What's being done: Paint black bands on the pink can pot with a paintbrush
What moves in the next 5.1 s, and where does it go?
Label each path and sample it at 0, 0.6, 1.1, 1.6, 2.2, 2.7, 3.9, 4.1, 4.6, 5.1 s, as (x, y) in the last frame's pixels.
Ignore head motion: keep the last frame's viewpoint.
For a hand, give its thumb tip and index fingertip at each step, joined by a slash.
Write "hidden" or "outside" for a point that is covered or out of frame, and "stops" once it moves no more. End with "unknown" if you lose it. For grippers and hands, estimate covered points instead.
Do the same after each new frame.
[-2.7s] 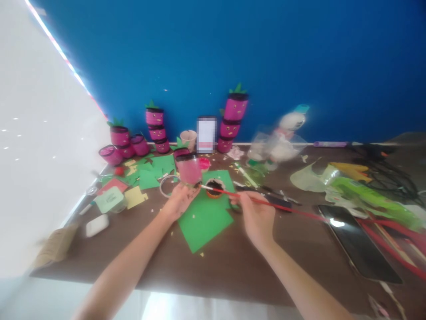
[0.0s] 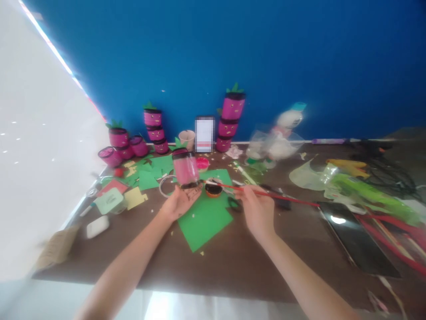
pink can pot with black bands: (186, 170) (186, 169) (185, 168) (184, 169) (184, 169) (183, 169) (215, 212) (215, 213) (217, 217) (217, 215)
red paintbrush: (255, 192) (253, 195) (250, 193) (251, 194) (250, 192) (250, 193) (260, 214) stops
left hand: (179, 183)/(194, 180) (173, 177)/(195, 181) (172, 177)/(193, 182) (173, 177)/(194, 180) (173, 177)/(193, 179) (172, 178)/(193, 179) (199, 228)/(216, 217) (196, 228)/(216, 217) (199, 232)/(215, 219) (189, 233)/(190, 174)
right hand: (244, 187)/(242, 189) (242, 193)/(242, 192) (240, 188)/(240, 188) (240, 189)/(239, 190) (239, 188)/(238, 189) (239, 188)/(238, 189) (217, 235)/(261, 200) (217, 236)/(257, 205) (217, 234)/(236, 197) unknown

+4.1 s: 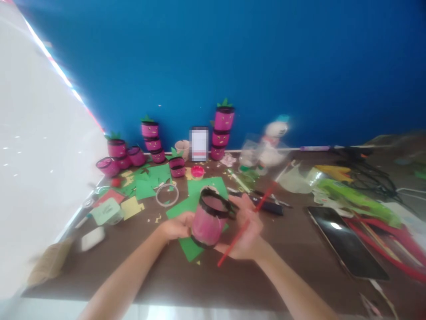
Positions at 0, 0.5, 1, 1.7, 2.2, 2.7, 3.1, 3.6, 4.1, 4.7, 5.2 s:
pink can pot with black bands: (209, 220) (211, 224) (211, 222) (211, 219) (181, 183) (180, 184) (180, 184) (180, 185) (185, 187) stops
red paintbrush: (249, 221) (250, 224) (248, 221) (246, 216) (276, 229) (257, 209) (250, 210) (261, 209) (249, 201) (251, 198) (249, 197)
left hand: (191, 235)/(211, 224) (194, 240)/(210, 226) (184, 240)/(185, 182) (192, 225)/(208, 228) (187, 198)/(164, 177) (186, 197)/(166, 182) (187, 197)/(166, 181) (187, 197)/(166, 180) (188, 201)/(173, 184) stops
right hand: (212, 243)/(246, 210) (212, 242)/(228, 204) unknown

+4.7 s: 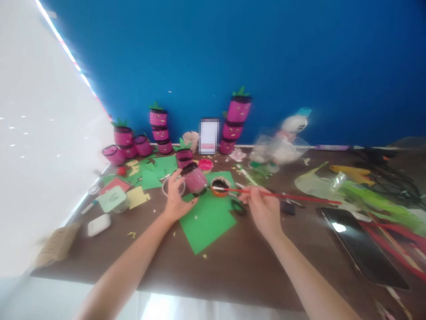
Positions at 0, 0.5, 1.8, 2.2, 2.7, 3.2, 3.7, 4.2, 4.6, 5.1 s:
red paintbrush: (266, 195) (264, 194) (270, 195) (273, 193) (269, 190) (273, 188) (267, 190) (269, 189) (270, 190) (279, 190)
right hand: (251, 188)/(243, 191) (246, 190)/(241, 192) (252, 191)/(247, 191) (258, 188)/(253, 188) (254, 188)/(249, 188) (258, 186)/(255, 188) (250, 188)/(249, 191) (254, 186)/(252, 190) (255, 186)/(253, 190) (263, 183)/(259, 186)

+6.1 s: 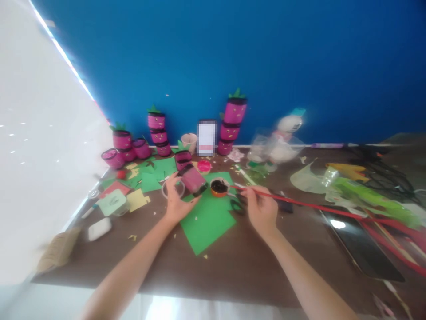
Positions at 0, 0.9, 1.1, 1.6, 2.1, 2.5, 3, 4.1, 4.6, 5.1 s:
red paintbrush: (276, 199) (264, 187) (267, 187) (269, 186) (265, 187) (262, 186) (265, 185) (261, 186) (264, 186) (287, 203)
left hand: (197, 195)/(180, 177) (200, 200)/(182, 179) stops
right hand: (249, 190)/(245, 191) (252, 184)/(252, 186) (255, 183)/(256, 186) (255, 183)/(257, 185) (253, 183)/(253, 186) (251, 183)/(252, 186) (254, 182)/(256, 185) (254, 181)/(252, 187) (256, 181)/(253, 188) (263, 187)/(258, 182)

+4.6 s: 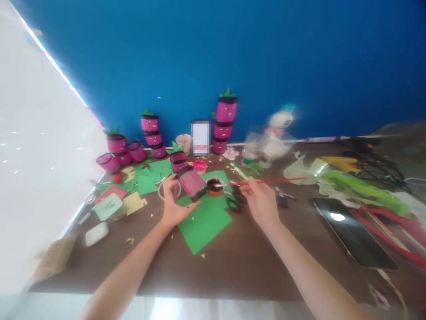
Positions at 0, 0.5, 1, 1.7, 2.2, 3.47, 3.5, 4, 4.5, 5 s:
pink can pot with black bands: (192, 183) (191, 182) (216, 212) (219, 219) (217, 215) (186, 181) (185, 181) (186, 181) (188, 182) (191, 184)
red paintbrush: (257, 182) (279, 198) (242, 206) (244, 211) (238, 210) (280, 202) (282, 201) (260, 193) (268, 189) (263, 187)
left hand: (197, 202)/(178, 182) (195, 201)/(174, 178) (207, 232)/(198, 203) (205, 235)/(199, 205) (210, 238)/(205, 210) (191, 195)/(168, 176) (191, 195)/(167, 176) (191, 195)/(170, 175) (192, 197)/(172, 176) (194, 200)/(176, 179)
right hand: (249, 178)/(247, 185) (255, 183)/(251, 179) (221, 228)/(237, 187) (223, 238)/(228, 194) (220, 229)/(224, 203) (253, 195)/(244, 190) (252, 194)/(242, 189) (238, 190)/(231, 189) (247, 184)/(245, 186) (243, 183)/(240, 186)

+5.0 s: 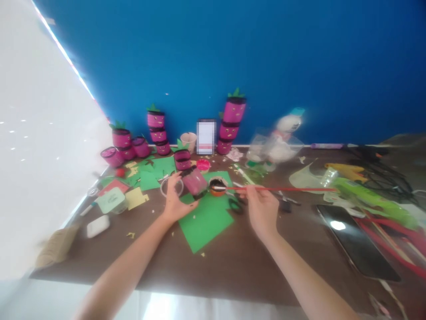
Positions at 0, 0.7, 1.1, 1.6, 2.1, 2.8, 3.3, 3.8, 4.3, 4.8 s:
red paintbrush: (268, 189) (266, 191) (269, 192) (264, 192) (264, 191) (273, 191) (265, 195) (262, 187) (258, 184) (268, 185)
right hand: (248, 184)/(244, 187) (245, 187)/(243, 189) (247, 187)/(244, 189) (243, 190)/(239, 190) (245, 189)/(241, 190) (248, 185)/(244, 184) (237, 189)/(233, 189) (252, 185)/(248, 188) (250, 182)/(247, 185) (255, 181)/(252, 183)

